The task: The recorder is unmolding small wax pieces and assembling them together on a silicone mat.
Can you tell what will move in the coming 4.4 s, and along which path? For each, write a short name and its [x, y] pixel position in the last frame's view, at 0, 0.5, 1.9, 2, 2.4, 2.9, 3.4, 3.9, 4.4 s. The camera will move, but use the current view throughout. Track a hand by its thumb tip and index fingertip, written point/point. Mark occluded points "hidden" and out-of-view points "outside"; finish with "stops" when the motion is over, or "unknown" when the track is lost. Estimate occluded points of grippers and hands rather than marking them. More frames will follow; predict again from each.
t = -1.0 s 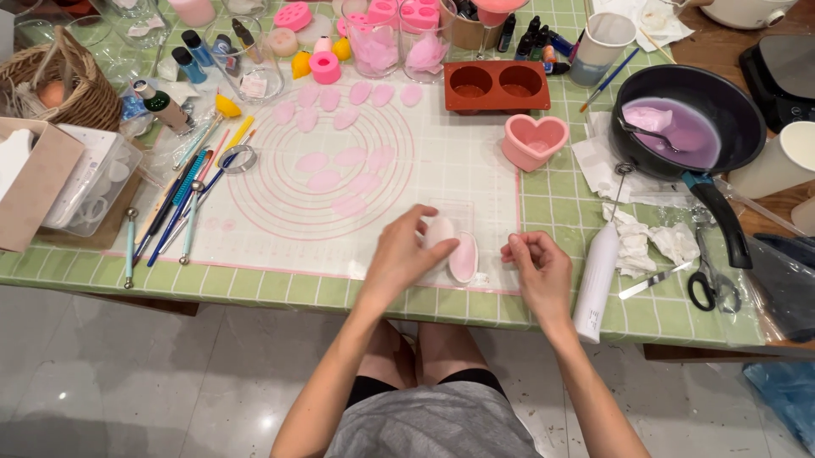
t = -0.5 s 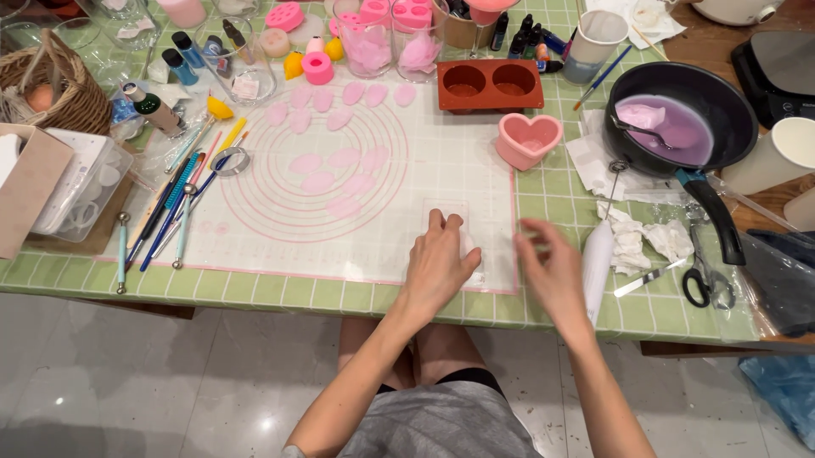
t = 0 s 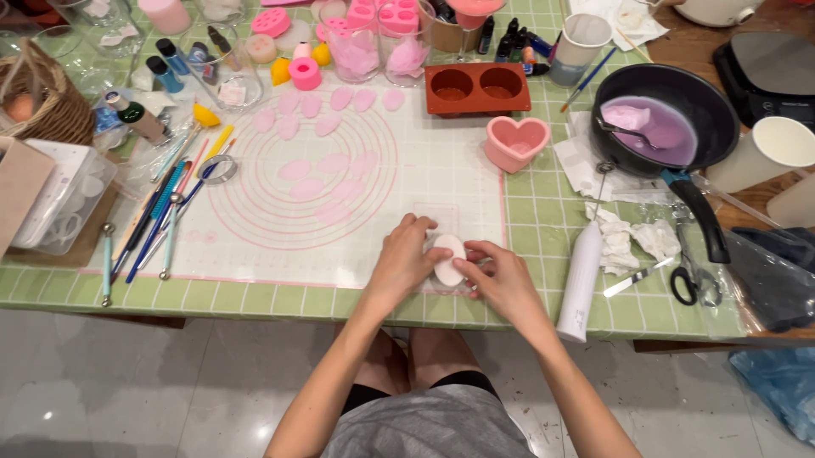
white oval silicone mold half: [448, 257] [447, 260] [459, 213] [465, 209] [452, 214] [460, 226] [477, 221] [481, 220] [469, 218]
white oval silicone mold half: [451, 267] [451, 266] [459, 197] [466, 192] [448, 201] [459, 215] [472, 209] [476, 209] [465, 208]
left hand: [448, 252]/[434, 226] [446, 260]/[435, 245] [468, 233]/[462, 181] [469, 237]/[458, 187] [454, 226]/[447, 207] [441, 232]/[449, 215] [470, 246]/[458, 211] [471, 234]/[461, 213] [468, 225]/[458, 212]
right hand: [457, 263]/[463, 247] [449, 265]/[458, 258] [458, 227]/[460, 212] [465, 218]/[461, 211] [474, 223]/[477, 190] [460, 235]/[471, 192] [494, 219]/[484, 198] [496, 219]/[486, 198] [489, 217]/[480, 198]

